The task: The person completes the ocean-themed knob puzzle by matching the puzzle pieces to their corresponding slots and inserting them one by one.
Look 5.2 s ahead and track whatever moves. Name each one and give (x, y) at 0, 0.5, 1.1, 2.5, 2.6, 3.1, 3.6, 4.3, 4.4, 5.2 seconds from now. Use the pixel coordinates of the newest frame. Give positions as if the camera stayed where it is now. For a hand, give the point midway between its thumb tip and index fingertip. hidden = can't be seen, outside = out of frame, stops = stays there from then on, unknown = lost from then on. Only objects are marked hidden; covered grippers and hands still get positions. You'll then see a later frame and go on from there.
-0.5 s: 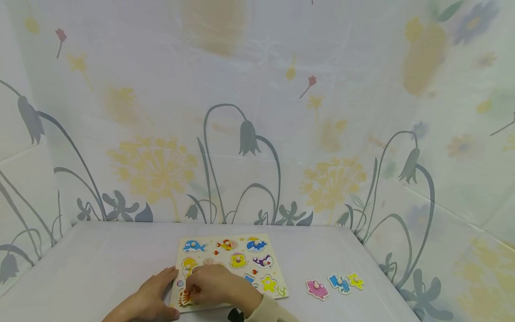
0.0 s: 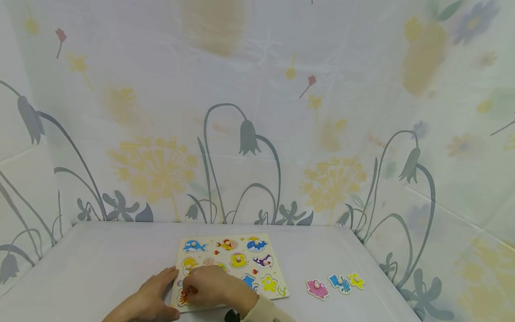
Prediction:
right hand: (189, 295) (186, 295) (188, 295) (263, 276) (269, 275) (294, 276) (311, 273) (317, 278) (317, 278) (317, 285)

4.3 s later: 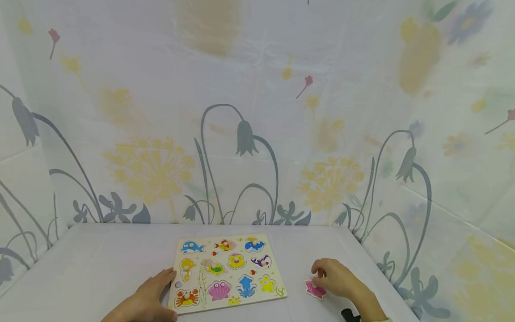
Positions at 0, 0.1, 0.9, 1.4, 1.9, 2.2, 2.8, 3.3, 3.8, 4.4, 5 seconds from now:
pink shell puzzle piece: (315, 289) (315, 289) (314, 288) (312, 287) (303, 287) (295, 285) (268, 285) (248, 284) (230, 286) (217, 290) (216, 291)
right hand: (315, 278) (315, 278) (315, 285) (314, 285) (305, 284) (296, 282) (270, 282) (251, 282) (233, 284) (219, 289) (216, 290)

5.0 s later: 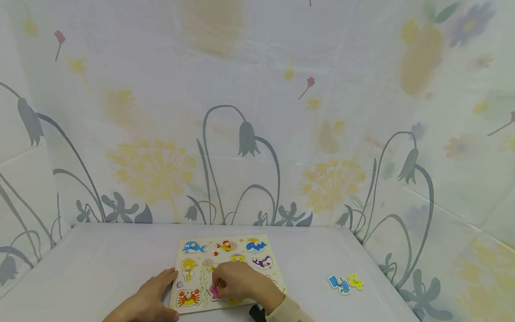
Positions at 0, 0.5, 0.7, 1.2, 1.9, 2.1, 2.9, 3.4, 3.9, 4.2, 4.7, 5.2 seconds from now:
right hand: (217, 290) (218, 289) (218, 291) (219, 290) (240, 281) (255, 280) (302, 276) (317, 273) (324, 274) (328, 275) (335, 281) (340, 282)

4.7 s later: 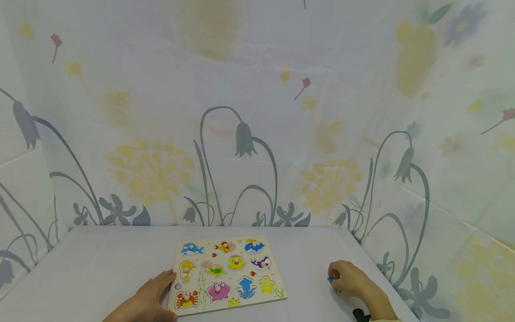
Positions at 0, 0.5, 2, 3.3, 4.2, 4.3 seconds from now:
blue squid puzzle piece: (332, 280) (334, 282) (308, 279) (259, 278) (251, 283) (251, 283)
right hand: (334, 280) (338, 282) (311, 278) (261, 278) (253, 281) (253, 281)

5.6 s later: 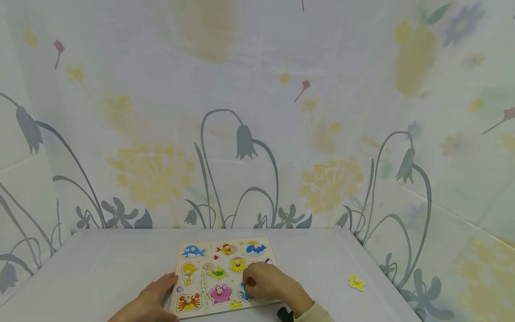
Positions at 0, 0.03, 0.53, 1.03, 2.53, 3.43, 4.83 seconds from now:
yellow starfish puzzle piece: (356, 283) (356, 283) (356, 283) (356, 283) hidden (354, 282) (299, 276)
right hand: (247, 287) (247, 287) (247, 286) (272, 276) (348, 274) (355, 281) (301, 274)

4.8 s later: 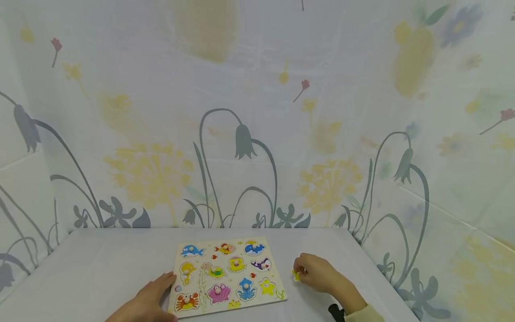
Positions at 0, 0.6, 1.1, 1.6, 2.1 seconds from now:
yellow starfish puzzle piece: (298, 276) (273, 281) (266, 286) stops
right hand: (300, 273) (274, 279) (266, 285) stops

